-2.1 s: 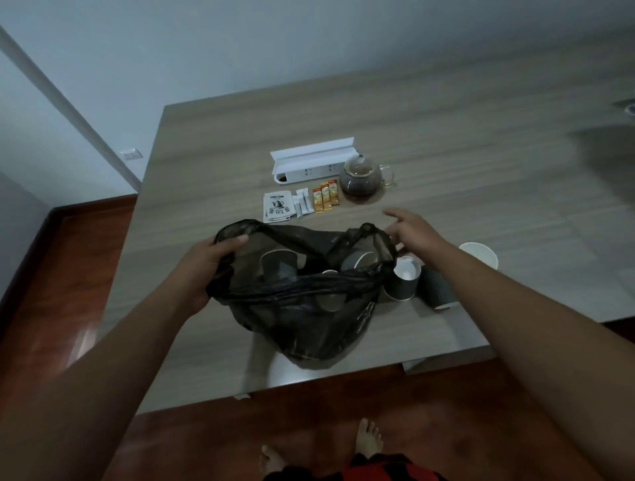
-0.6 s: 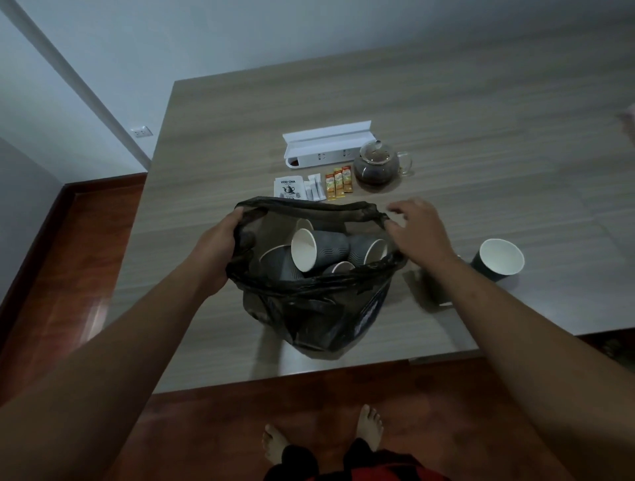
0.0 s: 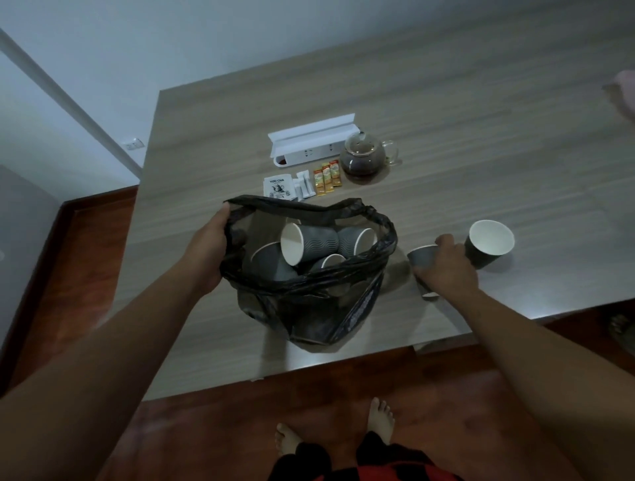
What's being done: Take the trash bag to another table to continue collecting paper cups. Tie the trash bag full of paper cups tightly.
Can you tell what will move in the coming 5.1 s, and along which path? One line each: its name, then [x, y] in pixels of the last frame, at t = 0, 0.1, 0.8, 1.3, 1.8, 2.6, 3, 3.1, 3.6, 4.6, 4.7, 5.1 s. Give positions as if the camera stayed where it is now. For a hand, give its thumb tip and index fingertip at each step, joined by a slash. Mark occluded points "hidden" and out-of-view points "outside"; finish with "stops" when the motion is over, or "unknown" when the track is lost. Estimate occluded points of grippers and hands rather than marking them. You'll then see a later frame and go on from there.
black trash bag: [309, 274] [307, 272] [291, 275] [295, 276] [338, 255] [345, 253] [343, 254] [342, 255] [336, 254] [350, 258] [351, 257] [348, 270]
gray ribbed paper cup: [310, 244] [308, 244] [300, 245] [295, 246] hidden hidden hidden hidden hidden hidden hidden hidden
gray ribbed paper cup: [426, 270] [417, 253] [245, 246] [242, 255] hidden hidden hidden hidden hidden hidden hidden hidden
gray ribbed paper cup: [488, 244] [488, 244] [488, 244] [488, 244] [488, 244] [479, 242] [452, 182] [381, 186] [318, 223] hidden hidden hidden
left hand: [228, 205]/[248, 216] [226, 204]/[247, 218] [211, 201]/[228, 214] [208, 204]/[220, 216] [226, 182]/[241, 194] [257, 182]/[272, 193] [261, 184]/[277, 194] [261, 183]/[279, 192] [253, 178]/[271, 188] [220, 220]/[230, 225] [220, 213]/[241, 210] [236, 209]/[235, 224]
right hand: [410, 264]/[436, 244] [407, 247]/[436, 232] [259, 262]/[269, 227] [380, 240]/[376, 242] [446, 213]/[431, 213] [460, 257]/[491, 220] [449, 176]/[450, 174] [394, 181]/[392, 170] [348, 210]/[362, 185] [492, 191]/[489, 199] [491, 188]/[483, 193] [447, 188]/[453, 199]

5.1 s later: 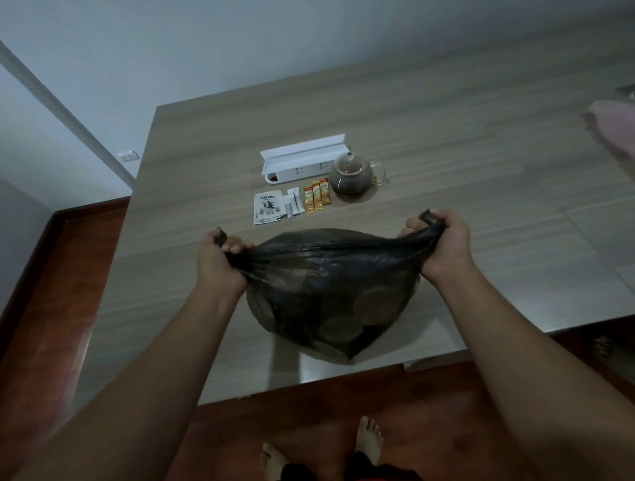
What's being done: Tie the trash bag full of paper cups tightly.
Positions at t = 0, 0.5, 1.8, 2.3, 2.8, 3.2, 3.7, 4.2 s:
black trash bag: [332, 290] [327, 296] [329, 293] [324, 313] [322, 314] [326, 323] [331, 332] [331, 329]
left hand: [225, 228]/[222, 243] [249, 248]/[261, 238] [228, 240]/[243, 241] [228, 269]/[239, 272] [222, 253]/[242, 258] [266, 250]/[291, 254] [289, 272]/[297, 290] [287, 266]/[286, 251]
right hand: [428, 212]/[434, 222] [391, 229]/[370, 231] [393, 233]/[387, 244] [383, 253]/[382, 262] [383, 238]/[376, 249] [333, 255]/[319, 268] [345, 282]/[335, 286] [340, 283]/[336, 273]

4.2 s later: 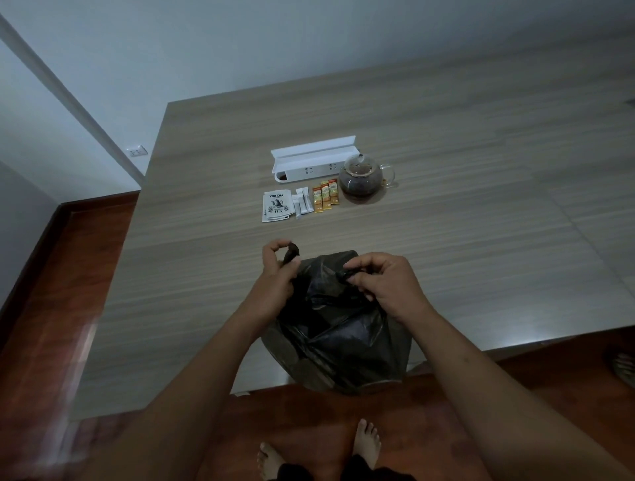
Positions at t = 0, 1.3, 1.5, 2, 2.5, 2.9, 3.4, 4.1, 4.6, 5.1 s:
black trash bag: [339, 325] [348, 323] [346, 323] [335, 322] [339, 324] [338, 324] [341, 312] [339, 315] [335, 313] [333, 315]
left hand: [298, 261]/[297, 246] [336, 291]/[330, 298] [336, 295]/[330, 299] [312, 252]/[313, 265] [321, 284]/[321, 277] [329, 284]/[329, 291] [317, 280]/[301, 292] [314, 254]/[314, 273] [316, 262]/[312, 253] [319, 267]/[325, 264]
right hand: [349, 280]/[346, 270] [328, 247]/[326, 246] [322, 254]/[324, 257] [336, 275]/[328, 265] [340, 280]/[332, 287] [344, 278]/[339, 285] [364, 261]/[358, 265] [365, 266]/[355, 265] [358, 264]/[352, 255] [339, 253]/[334, 246]

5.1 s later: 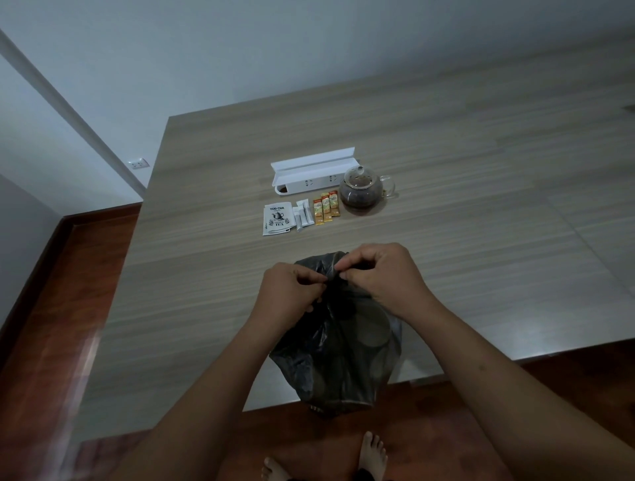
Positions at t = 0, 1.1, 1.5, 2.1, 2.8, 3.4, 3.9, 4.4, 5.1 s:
black trash bag: [337, 335] [333, 346] [328, 347] [319, 341] [320, 339] [321, 337] [321, 334] [320, 336] [308, 337]
left hand: [322, 285]/[329, 282] [310, 268]/[308, 288] [305, 291]/[309, 276] [310, 295]/[300, 280] [315, 300]/[310, 288] [306, 306]/[306, 311] [308, 312]/[305, 314] [308, 304]/[305, 312] [282, 321]/[284, 313]
right hand: [342, 272]/[337, 265] [321, 297]/[317, 289] [318, 295]/[310, 298] [322, 292]/[314, 297] [317, 289]/[309, 298] [324, 285]/[320, 291] [325, 287]/[322, 290] [325, 284]/[324, 288] [322, 302]/[313, 295]

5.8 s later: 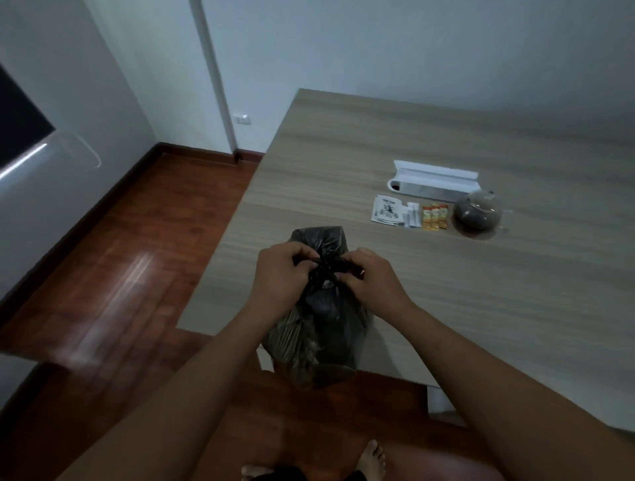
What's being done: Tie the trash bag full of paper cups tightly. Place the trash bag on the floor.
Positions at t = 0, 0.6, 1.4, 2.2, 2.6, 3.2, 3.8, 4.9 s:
black trash bag: [317, 307] outside outside hidden hidden hidden outside outside
left hand: [304, 262]/[311, 260] outside unknown
right hand: [333, 275]/[332, 265] outside unknown

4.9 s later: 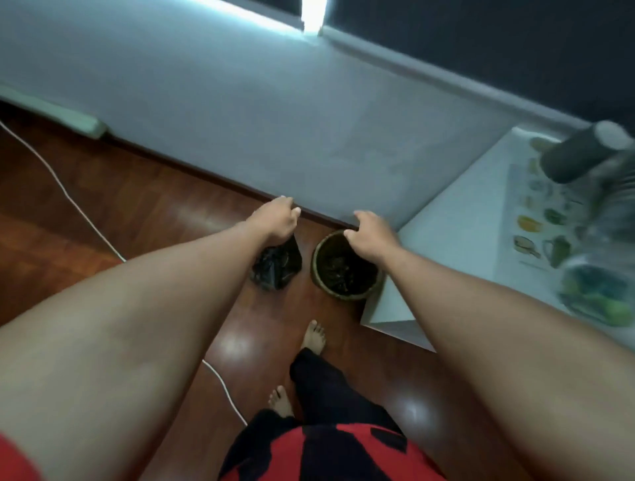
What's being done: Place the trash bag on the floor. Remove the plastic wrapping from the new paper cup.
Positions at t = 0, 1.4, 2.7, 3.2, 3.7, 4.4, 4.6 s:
stack of gray paper cups: [615, 188] [615, 188] outside outside outside outside outside
clear plastic cup sleeve: [605, 243] [624, 245] outside outside outside outside outside
left hand: [297, 207]/[288, 208] [626, 246]/[598, 252] outside outside outside outside outside
right hand: [346, 230]/[356, 213] outside outside unknown

